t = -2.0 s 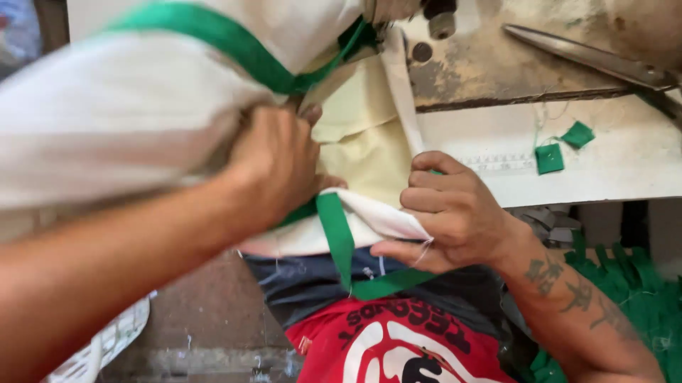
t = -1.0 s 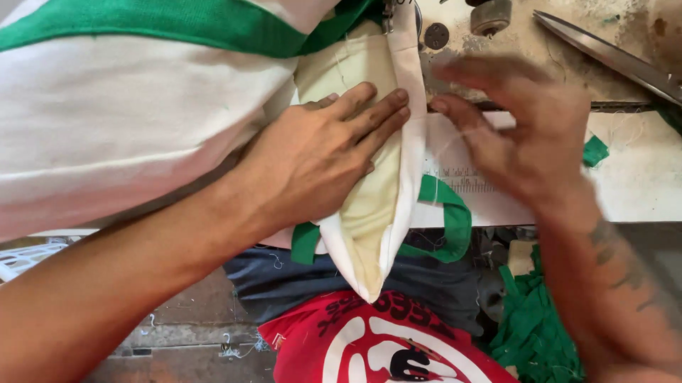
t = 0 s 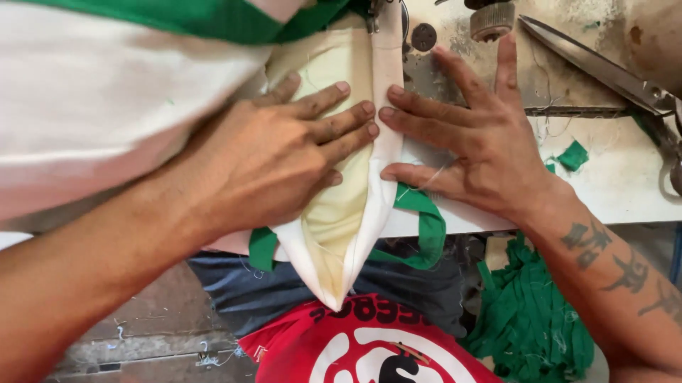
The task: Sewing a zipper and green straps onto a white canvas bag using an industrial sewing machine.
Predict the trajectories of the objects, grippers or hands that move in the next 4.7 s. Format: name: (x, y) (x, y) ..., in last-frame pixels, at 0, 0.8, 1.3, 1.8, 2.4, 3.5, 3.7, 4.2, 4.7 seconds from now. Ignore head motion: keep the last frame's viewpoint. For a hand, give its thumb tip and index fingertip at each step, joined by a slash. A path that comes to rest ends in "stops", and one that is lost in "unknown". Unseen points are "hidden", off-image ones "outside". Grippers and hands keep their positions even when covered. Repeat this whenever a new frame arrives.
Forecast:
white canvas bag with green straps: (213, 96) (196, 44) (178, 118) (229, 164) (213, 149) (220, 160) (213, 167) (212, 156) (204, 155)
left hand: (337, 176)/(378, 123) (329, 133)/(374, 76) (267, 270)/(273, 288) (378, 173)/(374, 121) (371, 150)/(373, 99) (367, 199)/(379, 123) (366, 203)/(381, 123) (346, 127)/(363, 68) (336, 128)/(369, 65)
right hand: (387, 170)/(384, 113) (389, 131)/(393, 66) (533, 171)/(498, 139) (353, 227)/(406, 187) (366, 248)/(406, 225) (524, 122)/(533, 119) (455, 147)/(449, 109) (377, 180)/(378, 86) (377, 180)/(371, 55)

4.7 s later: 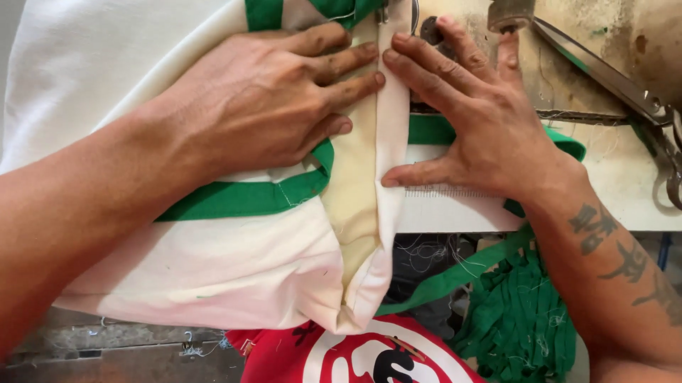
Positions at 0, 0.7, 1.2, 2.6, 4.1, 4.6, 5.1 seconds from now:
white canvas bag with green straps: (213, 149) (201, 131) (208, 129) (251, 193) (237, 176) (227, 158) (239, 190)
left hand: (349, 128)/(386, 67) (333, 114)/(370, 60) (229, 215)/(302, 134) (210, 176)/(206, 208) (251, 251)/(259, 247) (347, 176)/(365, 150) outside/(319, 357)
right hand: (386, 182)/(389, 56) (390, 146)/(421, 25) (359, 204)/(361, 125) (325, 98)/(303, 117) (320, 171)/(337, 169) (359, 177)/(379, 163) (438, 286)/(446, 281)

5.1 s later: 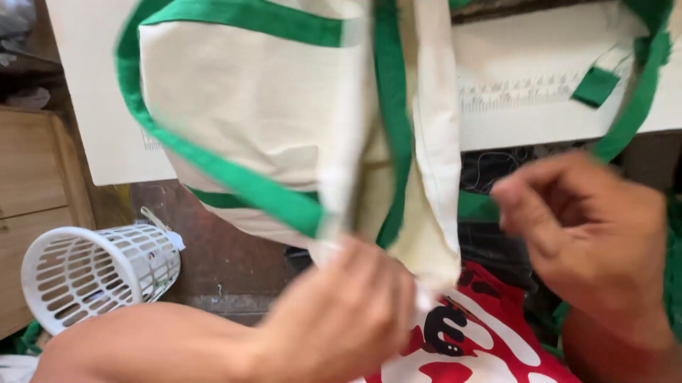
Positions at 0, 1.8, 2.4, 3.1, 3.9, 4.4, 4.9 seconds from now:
white canvas bag with green straps: (298, 117) (298, 115) (299, 113) (295, 126) (297, 127) (296, 134) (283, 111)
right hand: (490, 189)/(501, 187) (417, 215)/(416, 220) (469, 195)/(419, 192) (442, 207)/(438, 235) (457, 200)/(447, 240) (422, 211)/(425, 226) (424, 231)/(427, 210)

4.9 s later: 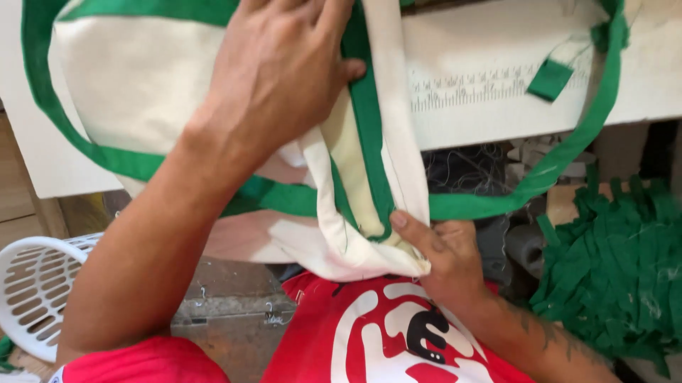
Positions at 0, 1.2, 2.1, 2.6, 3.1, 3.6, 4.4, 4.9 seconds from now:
white canvas bag with green straps: (245, 117) (244, 87) (241, 81) (242, 92) (240, 97) (246, 87) (230, 86) (236, 85)
right hand: (398, 235)/(398, 214) outside outside (398, 17)/(410, 18) (388, 76)/(403, 57) (391, 97)/(393, 75) (370, 6)/(392, 6) (405, 132)/(429, 140)

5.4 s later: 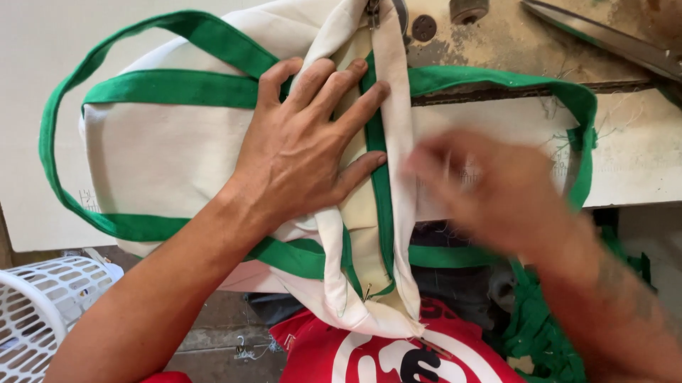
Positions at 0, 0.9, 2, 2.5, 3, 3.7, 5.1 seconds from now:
white canvas bag with green straps: (250, 154) (247, 157) (240, 148) (240, 140) (241, 145) (245, 158) (243, 155)
left hand: (386, 156)/(384, 86) (390, 151)/(371, 71) (382, 138)/(374, 69) (375, 123)/(370, 54) (379, 133)/(376, 62) (384, 191)/(387, 143) (383, 181)/(386, 132)
right hand: (402, 181)/(420, 165) (388, 150)/(389, 50) (382, 136)/(375, 55) unknown

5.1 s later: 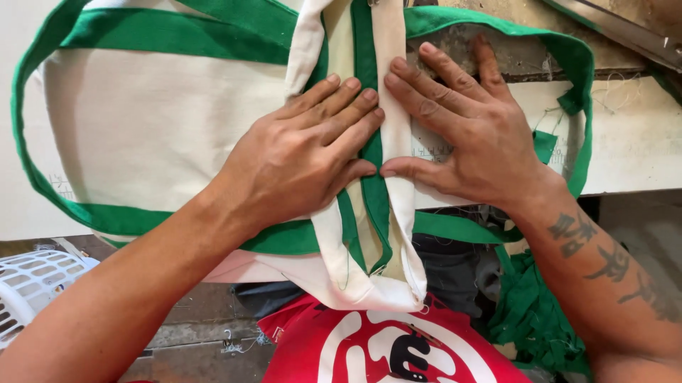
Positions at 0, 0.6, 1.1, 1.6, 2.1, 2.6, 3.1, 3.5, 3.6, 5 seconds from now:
white canvas bag with green straps: (229, 133) (231, 118) (220, 112) (241, 134) (251, 136) (245, 145) (244, 149) (240, 132) (233, 125) (229, 86)
left hand: (378, 163)/(381, 111) (376, 142)/(383, 97) (368, 122)/(377, 74) (388, 266)/(376, 279) (349, 191)/(372, 164) (377, 203)/(390, 177) (354, 215)/(382, 178) (381, 164)/(390, 113) (380, 163)/(390, 112) (363, 101)/(368, 36)
right hand: (382, 171)/(388, 81) (375, 149)/(375, 78) (374, 112)/(369, 40) (455, 119)/(469, 95) (415, 212)/(428, 218) (387, 223)/(398, 224) (395, 223)/(408, 234) (396, 229)/(411, 233) (405, 206)/(423, 203) (378, 111)/(375, 45)

